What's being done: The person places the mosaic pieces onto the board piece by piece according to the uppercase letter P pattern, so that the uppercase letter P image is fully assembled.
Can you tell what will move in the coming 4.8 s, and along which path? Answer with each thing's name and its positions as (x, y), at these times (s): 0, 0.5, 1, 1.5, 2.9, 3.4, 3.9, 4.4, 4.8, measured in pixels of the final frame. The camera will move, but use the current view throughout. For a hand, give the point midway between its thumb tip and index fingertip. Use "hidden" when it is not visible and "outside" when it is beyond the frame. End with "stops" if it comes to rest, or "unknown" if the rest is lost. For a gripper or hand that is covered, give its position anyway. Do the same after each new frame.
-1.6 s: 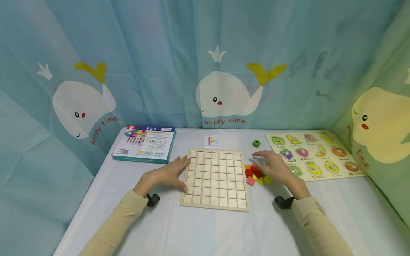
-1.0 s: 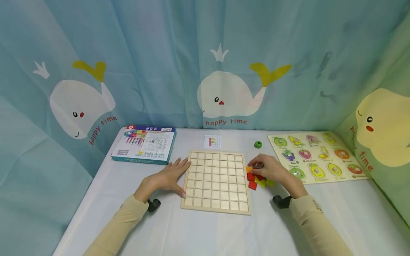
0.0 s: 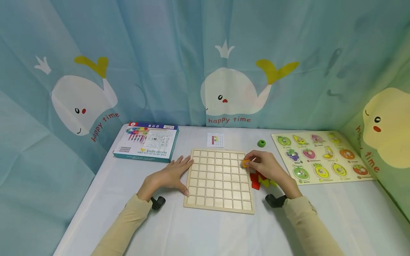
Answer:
orange square tile: (245, 163) (231, 159) (220, 161) stops
red square tile: (263, 176) (263, 176) (263, 176) (263, 176) (263, 176) (259, 173) (255, 170) (251, 169) (242, 166)
right hand: (253, 163) (239, 159) (229, 160) (227, 162) (258, 168) (260, 177) (260, 173) (259, 165) (250, 164)

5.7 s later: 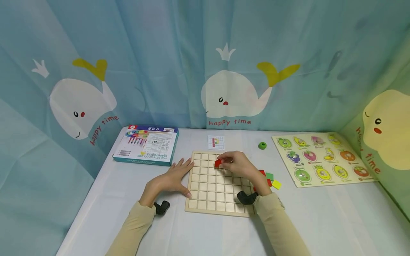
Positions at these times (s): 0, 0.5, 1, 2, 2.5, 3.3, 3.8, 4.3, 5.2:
red square tile: (261, 173) (261, 173) (261, 173) (261, 173) (261, 173) (261, 174) (261, 170) (259, 166) (240, 166)
right hand: (227, 163) (221, 162) (222, 163) (249, 166) (263, 169) (270, 175) (268, 172) (266, 165) (249, 166)

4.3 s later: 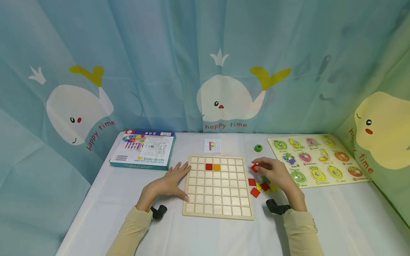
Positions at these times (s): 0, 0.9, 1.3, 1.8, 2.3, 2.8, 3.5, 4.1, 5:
red square tile: (255, 168) (236, 168) (223, 168) (212, 170) (208, 173) stops
right hand: (262, 166) (245, 168) (232, 168) (220, 170) (217, 173) (219, 174) (232, 179) (250, 183) (260, 184)

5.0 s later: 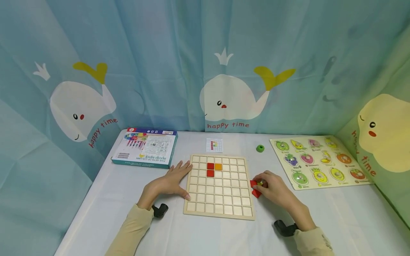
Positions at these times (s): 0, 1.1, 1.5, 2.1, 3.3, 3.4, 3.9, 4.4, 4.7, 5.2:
red square tile: (254, 183) (243, 177) (235, 172) (216, 171) (210, 180) stops
right hand: (262, 184) (250, 175) (243, 172) (225, 171) (217, 181) (218, 180) (230, 173) (241, 170) (254, 168) (270, 173)

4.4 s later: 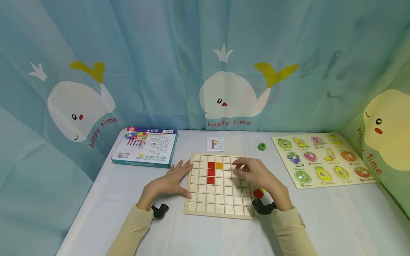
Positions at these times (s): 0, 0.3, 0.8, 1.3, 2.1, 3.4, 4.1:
red square tile: (267, 186) (267, 186) (267, 186) (267, 186) (266, 177) (254, 169) (235, 171)
right hand: (242, 169) (255, 167) (272, 172) (275, 181) (273, 181) (262, 169) (245, 171)

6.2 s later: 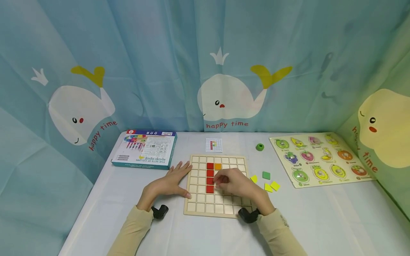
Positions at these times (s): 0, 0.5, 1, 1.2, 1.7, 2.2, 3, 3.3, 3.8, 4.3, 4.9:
red square tile: (256, 194) (256, 194) (256, 194) (256, 194) (256, 194) (257, 193) (255, 191) (250, 189) (237, 189) (223, 190) (210, 197)
right hand: (224, 185) (233, 179) (247, 183) (253, 186) (266, 190) (264, 195) (264, 190) (259, 186) (245, 187) (233, 189) (220, 197)

